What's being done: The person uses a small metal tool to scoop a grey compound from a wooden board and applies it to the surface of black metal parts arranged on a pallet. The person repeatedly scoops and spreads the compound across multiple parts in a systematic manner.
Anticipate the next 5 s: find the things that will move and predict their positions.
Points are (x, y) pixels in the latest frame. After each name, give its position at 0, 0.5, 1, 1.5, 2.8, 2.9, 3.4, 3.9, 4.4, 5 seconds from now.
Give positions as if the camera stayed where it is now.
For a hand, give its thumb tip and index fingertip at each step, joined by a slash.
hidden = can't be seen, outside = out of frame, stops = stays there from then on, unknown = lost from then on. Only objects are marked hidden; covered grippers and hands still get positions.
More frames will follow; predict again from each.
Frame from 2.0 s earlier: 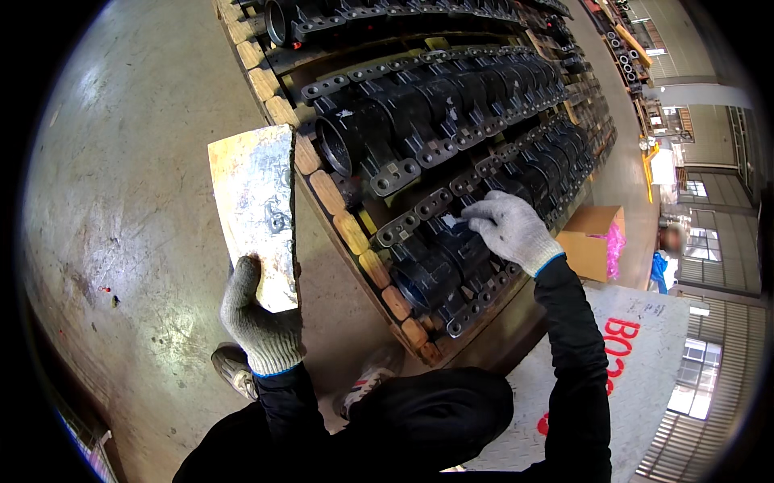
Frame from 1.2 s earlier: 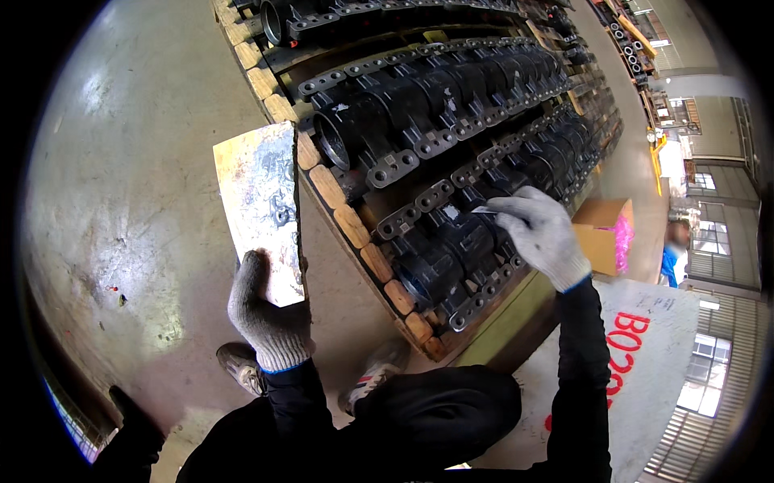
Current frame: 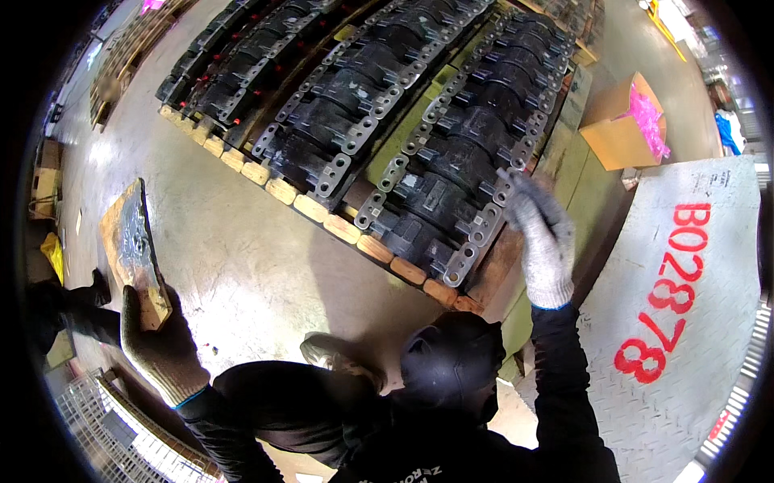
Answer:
wooden board with grey compound: (133, 251) (208, 196) (222, 194) (224, 190) (225, 189) (215, 186) (182, 221) (165, 235) (176, 226) (178, 227)
small flat metal scraper: (507, 178) (305, 129) (269, 178) (272, 192) (480, 210) (473, 212) (461, 234) (442, 235) stops
left hand: (163, 290)/(140, 282) (191, 245)/(200, 210) (198, 235)/(219, 219) (206, 238)/(220, 203) (211, 222)/(221, 204) (200, 234)/(214, 217) (200, 251)/(186, 242) (189, 257)/(177, 248) (194, 256)/(182, 246) (199, 256)/(185, 245)
right hand: (525, 201)/(518, 180) (341, 145)/(330, 126) (296, 180)/(286, 163) (293, 194)/(288, 178) (493, 213)/(484, 204) (491, 218)/(479, 208) (475, 246)/(471, 232) (458, 245)/(459, 234) stops

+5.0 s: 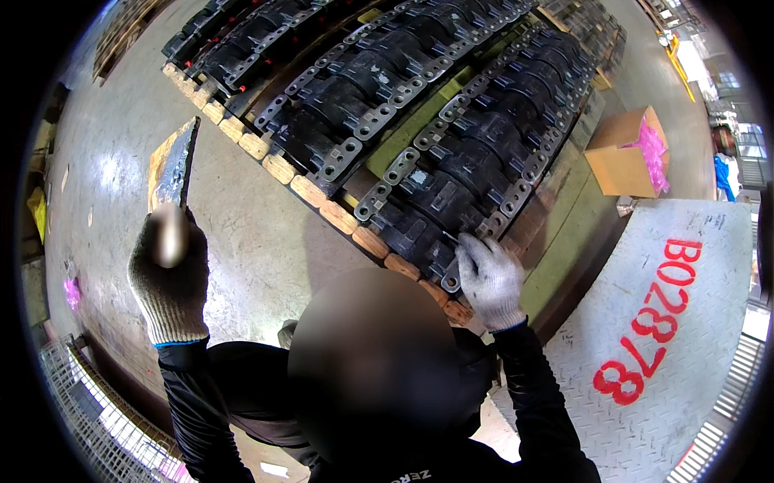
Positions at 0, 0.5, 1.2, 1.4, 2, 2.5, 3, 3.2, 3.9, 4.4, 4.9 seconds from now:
small flat metal scraper: (452, 238) (454, 239) (455, 238) (452, 240) (453, 238) (448, 240) (457, 235) (457, 231) (449, 229) (443, 221) (458, 217)
right hand: (465, 249)/(467, 237) (467, 251)/(469, 239) (465, 251)/(468, 239) (464, 250)/(467, 238) (468, 249)/(470, 238) (465, 252)/(466, 239) (473, 241)/(468, 227) (473, 233)/(465, 223) (462, 219)/(454, 217) (456, 211)/(448, 209) (464, 213)/(458, 208)

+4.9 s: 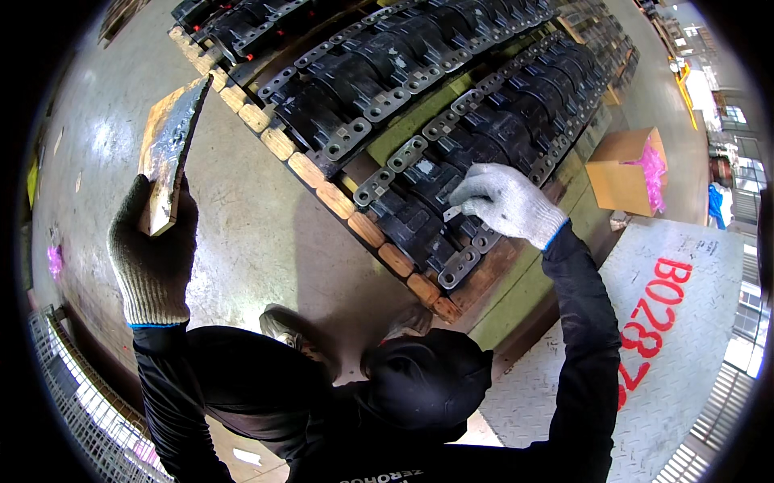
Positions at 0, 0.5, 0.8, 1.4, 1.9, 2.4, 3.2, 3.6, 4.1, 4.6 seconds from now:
small flat metal scraper: (455, 211) (453, 233) (454, 236) (446, 224) (450, 230) (450, 228) (451, 234) (446, 228) (454, 235) (447, 229)
left hand: (174, 198)/(151, 182) (175, 197)/(154, 180) (173, 198)/(159, 179) (176, 195)/(159, 179) (173, 199)/(158, 181) (171, 199)/(155, 181) (153, 193)/(163, 177) (171, 197)/(160, 180) (163, 193)/(161, 177) (176, 195)/(162, 177)
right hand: (462, 208)/(456, 202) (465, 236)/(465, 224) (464, 237)/(463, 228) (459, 225)/(459, 217) (462, 232)/(460, 225) stops

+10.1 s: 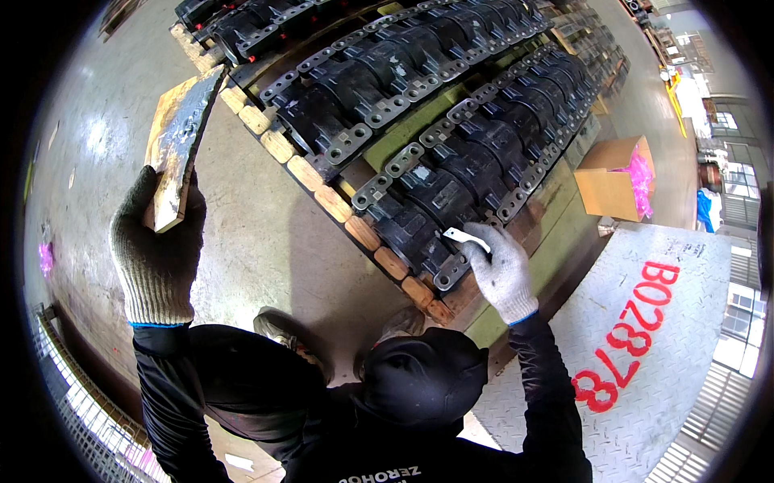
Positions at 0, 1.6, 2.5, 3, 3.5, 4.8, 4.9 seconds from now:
small flat metal scraper: (460, 237) (446, 207) (449, 223) stops
right hand: (467, 245)/(470, 230) (455, 220)/(456, 223) (456, 237)/(460, 238) stops

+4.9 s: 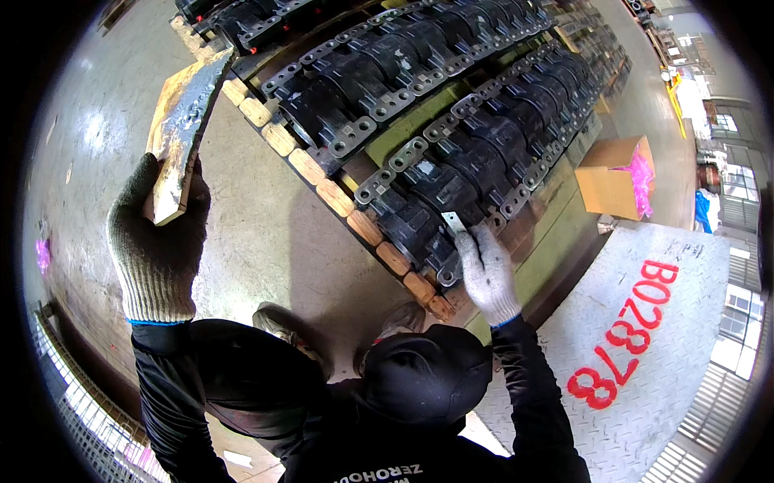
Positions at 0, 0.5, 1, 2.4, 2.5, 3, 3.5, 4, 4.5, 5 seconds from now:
wooden board with grey compound: (184, 133) (185, 133) (205, 126) (143, 137) (121, 157) (171, 175) (253, 317) (390, 468) outside (515, 446)
small flat metal scraper: (455, 223) (451, 224) (456, 241) (609, 189) (571, 165) (344, 223) (382, 321) (534, 370) (560, 382) (606, 376)
left hand: (163, 173)/(176, 157) (180, 177)/(170, 160) (171, 153)/(197, 147) (169, 194)/(149, 174) (147, 210)/(130, 194) (156, 210)/(168, 194) (243, 347)/(252, 319) outside/(372, 477) outside outside/(465, 471)
right hand: (462, 237)/(462, 236) (458, 240)/(458, 241) (465, 254)/(466, 252) (603, 200)/(582, 191) (583, 197)/(555, 180) (351, 254)/(360, 232) (389, 344)/(398, 323) (547, 383)/(542, 367) (569, 411)/(560, 392) (616, 403)/(606, 394)

